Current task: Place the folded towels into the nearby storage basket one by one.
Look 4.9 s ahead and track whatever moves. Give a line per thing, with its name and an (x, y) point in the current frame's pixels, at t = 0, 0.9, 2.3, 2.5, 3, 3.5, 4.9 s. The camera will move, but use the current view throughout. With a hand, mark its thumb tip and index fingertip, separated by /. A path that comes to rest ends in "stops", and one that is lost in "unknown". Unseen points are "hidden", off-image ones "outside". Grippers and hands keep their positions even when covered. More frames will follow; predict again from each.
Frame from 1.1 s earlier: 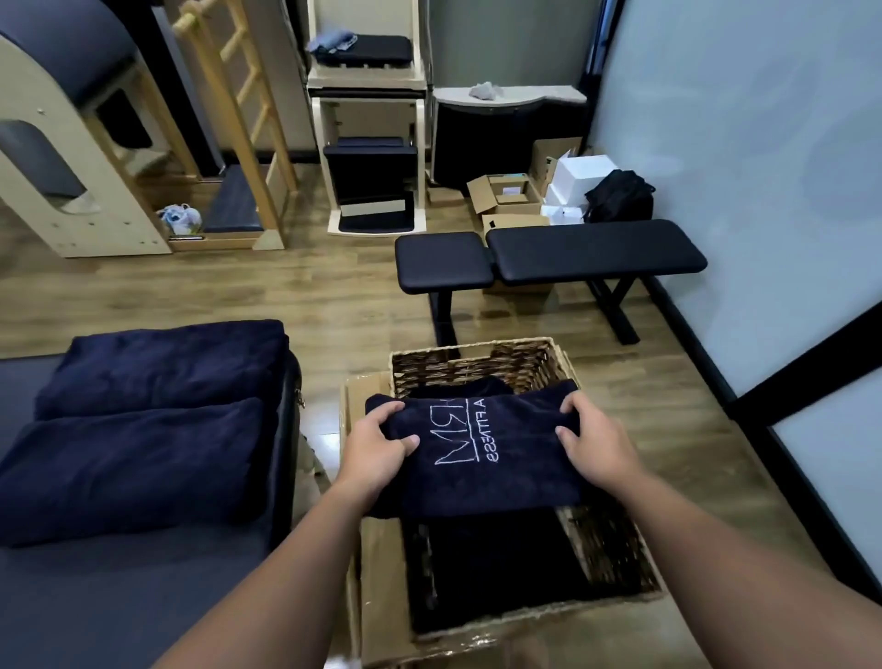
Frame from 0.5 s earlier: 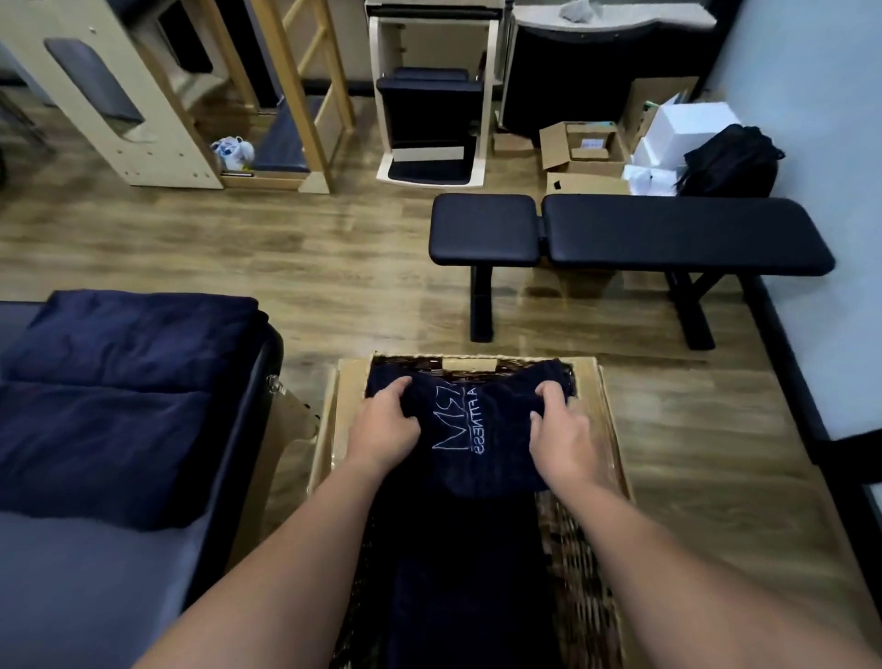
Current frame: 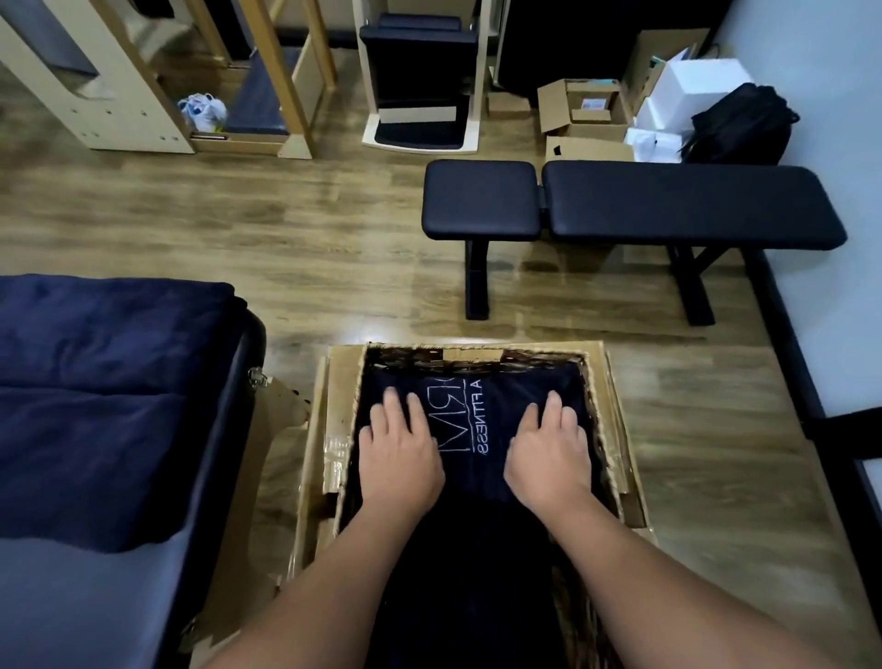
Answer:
plain navy folded towel: (85, 466) (85, 466) (85, 466) (85, 466) (65, 457) (45, 514) (472, 585)
left hand: (433, 444)/(408, 395) (349, 611)/(334, 613) outside outside outside outside (391, 584)/(399, 512)
right hand: (515, 448)/(537, 405) (443, 585)/(461, 530) (11, 647)/(107, 578) (34, 549)/(84, 563) (91, 463)/(167, 416) (85, 531)/(163, 457) (559, 586)/(589, 537)

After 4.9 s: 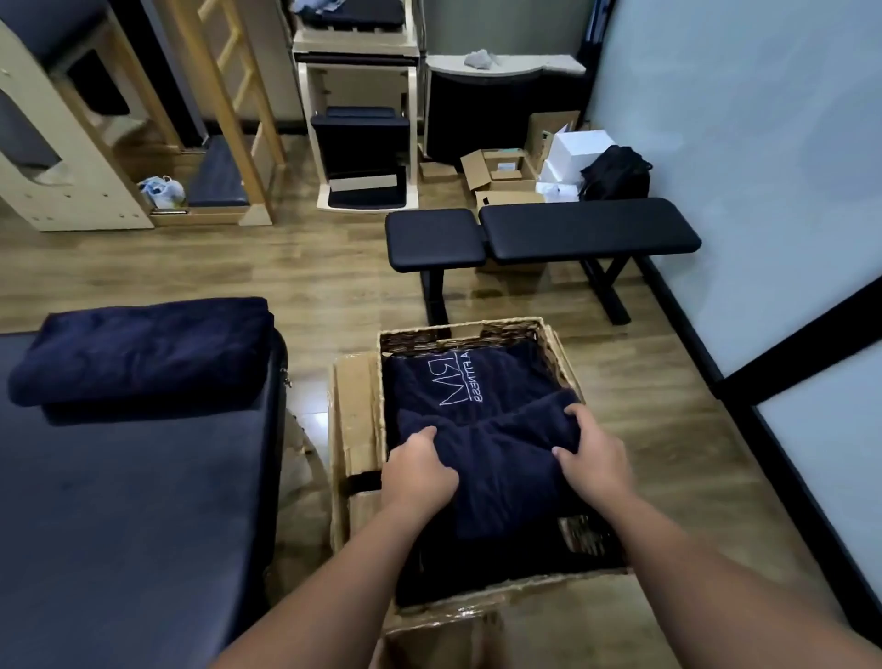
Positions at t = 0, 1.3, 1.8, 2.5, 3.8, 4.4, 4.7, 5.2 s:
plain navy folded towel: (496, 466) (487, 497) (479, 486) (476, 501) stops
plain navy folded towel: (145, 352) (145, 352) (145, 352) (145, 352) (198, 404) (421, 426) (504, 491) (503, 526)
left hand: (442, 468)/(434, 429) (473, 535)/(459, 456) (469, 486)/(444, 470) (248, 409)/(244, 425) (134, 435)/(121, 418) (359, 442)/(340, 425) (445, 502)/(423, 483) (436, 553)/(427, 534)
right hand: (554, 454)/(567, 419) (507, 505)/(516, 439) (501, 467)/(512, 434) (312, 381)/(330, 379) (274, 378)/(273, 325) (496, 406)/(497, 346) (566, 475)/(563, 409) (566, 517)/(578, 461)

